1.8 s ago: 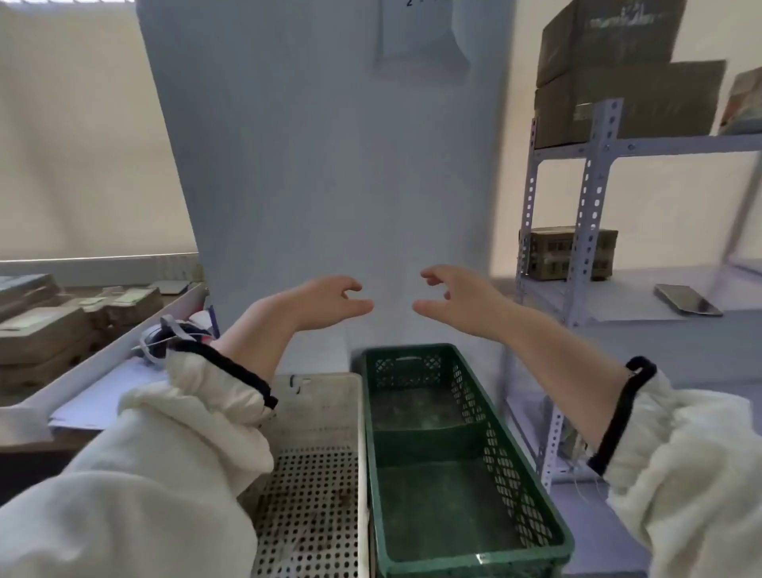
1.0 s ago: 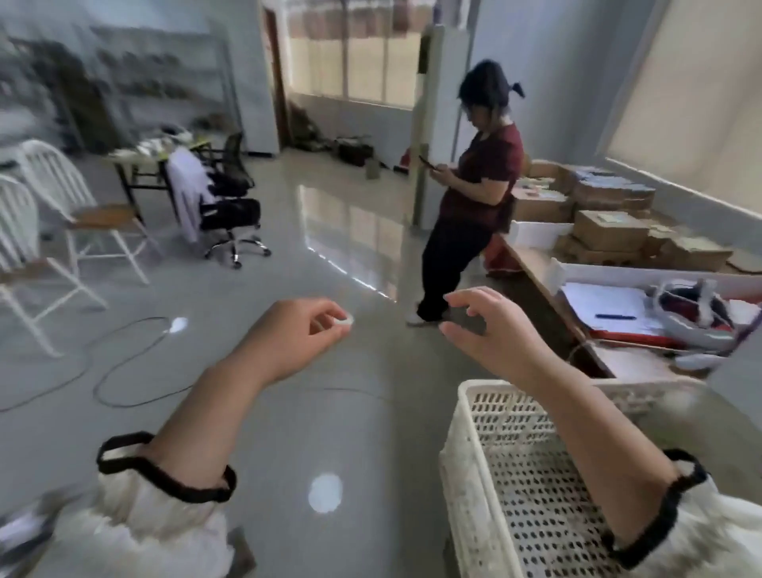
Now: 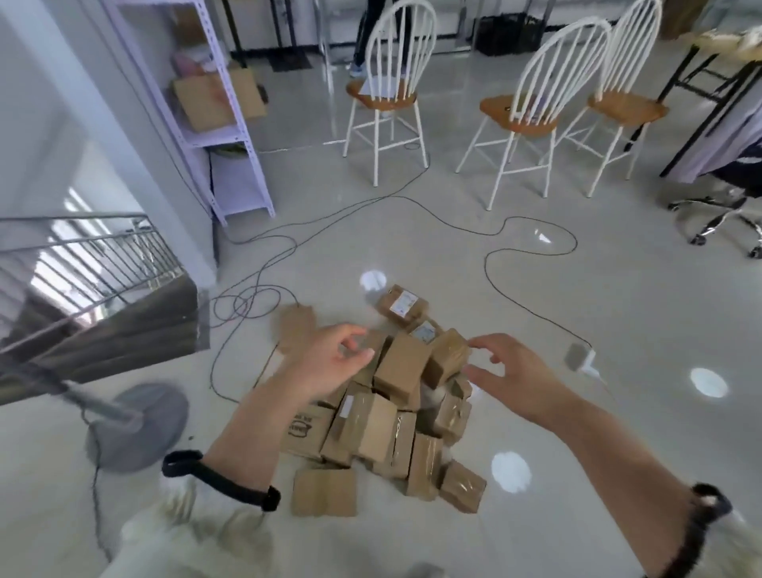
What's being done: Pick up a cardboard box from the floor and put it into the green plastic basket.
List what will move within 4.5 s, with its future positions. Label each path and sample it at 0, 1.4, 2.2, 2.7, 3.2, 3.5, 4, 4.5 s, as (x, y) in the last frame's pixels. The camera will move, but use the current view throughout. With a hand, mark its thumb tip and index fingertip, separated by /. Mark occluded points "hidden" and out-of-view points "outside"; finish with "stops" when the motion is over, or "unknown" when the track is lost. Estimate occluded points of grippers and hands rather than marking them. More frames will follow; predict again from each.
flat cardboard box with orange-trimmed label: (368, 425) (394, 426) (379, 405) (382, 322) (437, 213) (576, 198) hidden hidden
left hand: (371, 348)/(369, 327) (388, 437)/(380, 425) (369, 418)/(364, 404) (363, 336)/(352, 319) (381, 231)/(375, 198) (512, 194)/(507, 166) unknown
right hand: (462, 364)/(461, 340) (410, 421)/(403, 427) (394, 402)/(390, 399) (411, 313)/(410, 308) (505, 210)/(497, 182) (683, 207)/(680, 170) unknown

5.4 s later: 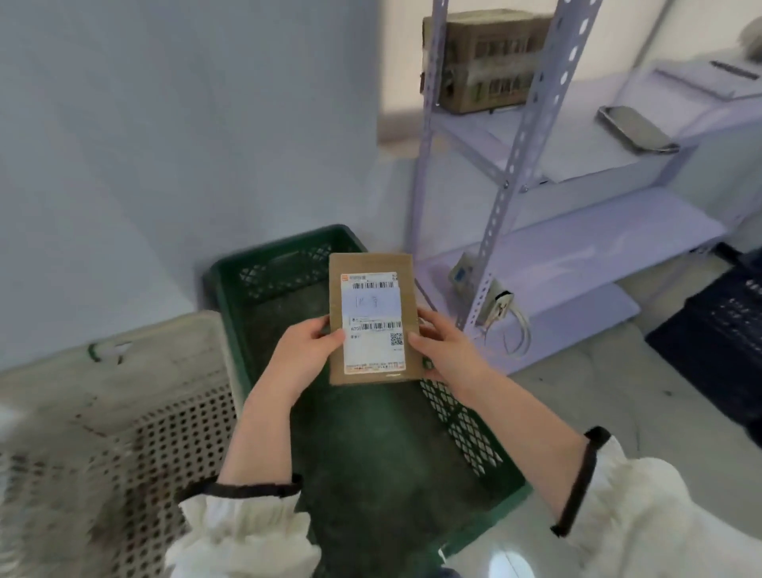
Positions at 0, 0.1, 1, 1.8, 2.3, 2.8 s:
flat cardboard box with orange-trimmed label: (374, 317) (348, 303) (288, 346) (281, 351) stops
left hand: (342, 328)/(345, 316) (321, 315)/(319, 305) (275, 359)/(261, 332) (267, 371)/(260, 355) (281, 307)/(269, 281) (222, 288)/(188, 249)
right hand: (408, 334)/(408, 307) (380, 318)/(382, 293) (311, 352)/(313, 339) (311, 363)/(308, 351) (308, 307)/(308, 276) (329, 262)/(321, 217)

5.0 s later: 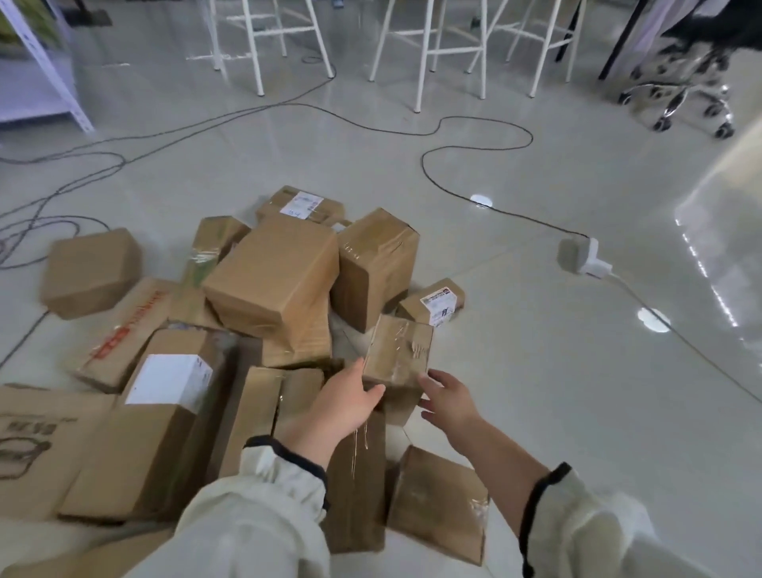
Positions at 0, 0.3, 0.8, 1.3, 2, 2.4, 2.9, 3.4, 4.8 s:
taped cardboard box with torn label: (398, 361) (407, 349) (349, 411) (337, 420) (328, 344) hidden hidden hidden hidden
left hand: (381, 381)/(370, 355) (387, 363)/(378, 336) (309, 462)/(306, 429) (307, 425)/(309, 417) (264, 346)/(261, 300) unknown
right hand: (416, 375)/(424, 375) (417, 386)/(414, 388) (398, 413)/(348, 459) (389, 438)/(369, 427) (397, 341)/(367, 327) unknown

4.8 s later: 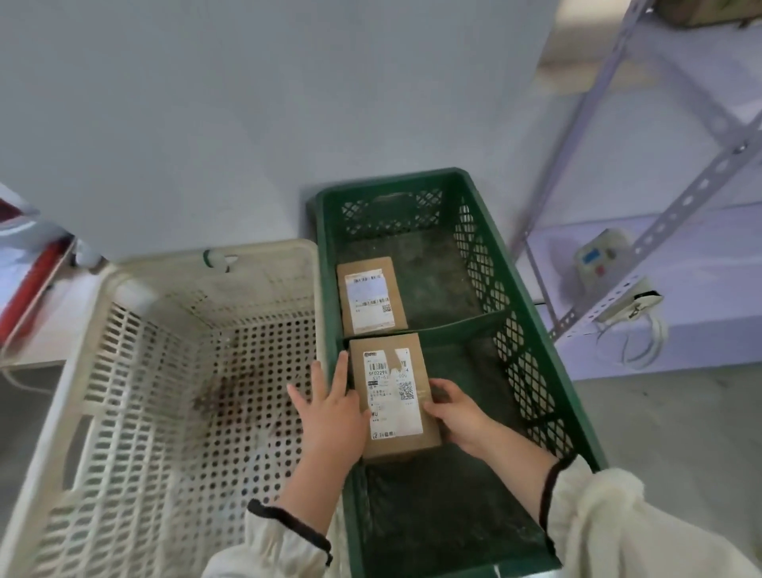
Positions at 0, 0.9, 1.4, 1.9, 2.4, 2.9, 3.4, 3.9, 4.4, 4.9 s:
left hand: (370, 406)/(356, 404) (366, 404)/(360, 372) (331, 372)/(306, 307) outside unknown
right hand: (423, 405)/(422, 382) (418, 397)/(428, 374) (408, 371)/(407, 295) outside unknown

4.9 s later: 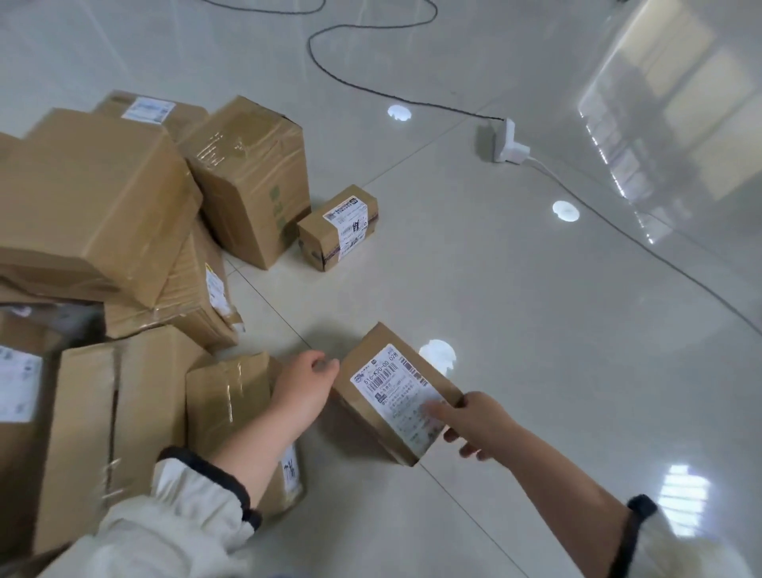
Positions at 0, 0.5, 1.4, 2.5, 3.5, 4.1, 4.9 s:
small cardboard box with large white label: (395, 393) (380, 388) hidden hidden hidden hidden hidden
left hand: (337, 359)/(331, 363) (352, 384)/(351, 376) unknown
right hand: (425, 405)/(445, 424) (409, 411)/(402, 397) unknown

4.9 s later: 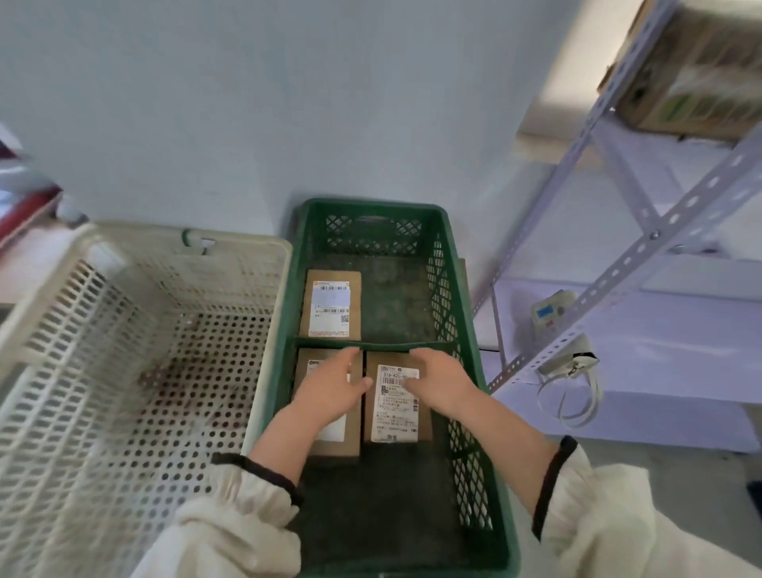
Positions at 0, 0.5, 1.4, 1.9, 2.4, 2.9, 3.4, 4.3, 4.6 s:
left hand: (371, 376)/(358, 342) (233, 420)/(186, 365) unknown
right hand: (401, 379)/(407, 351) (302, 398)/(291, 335) unknown

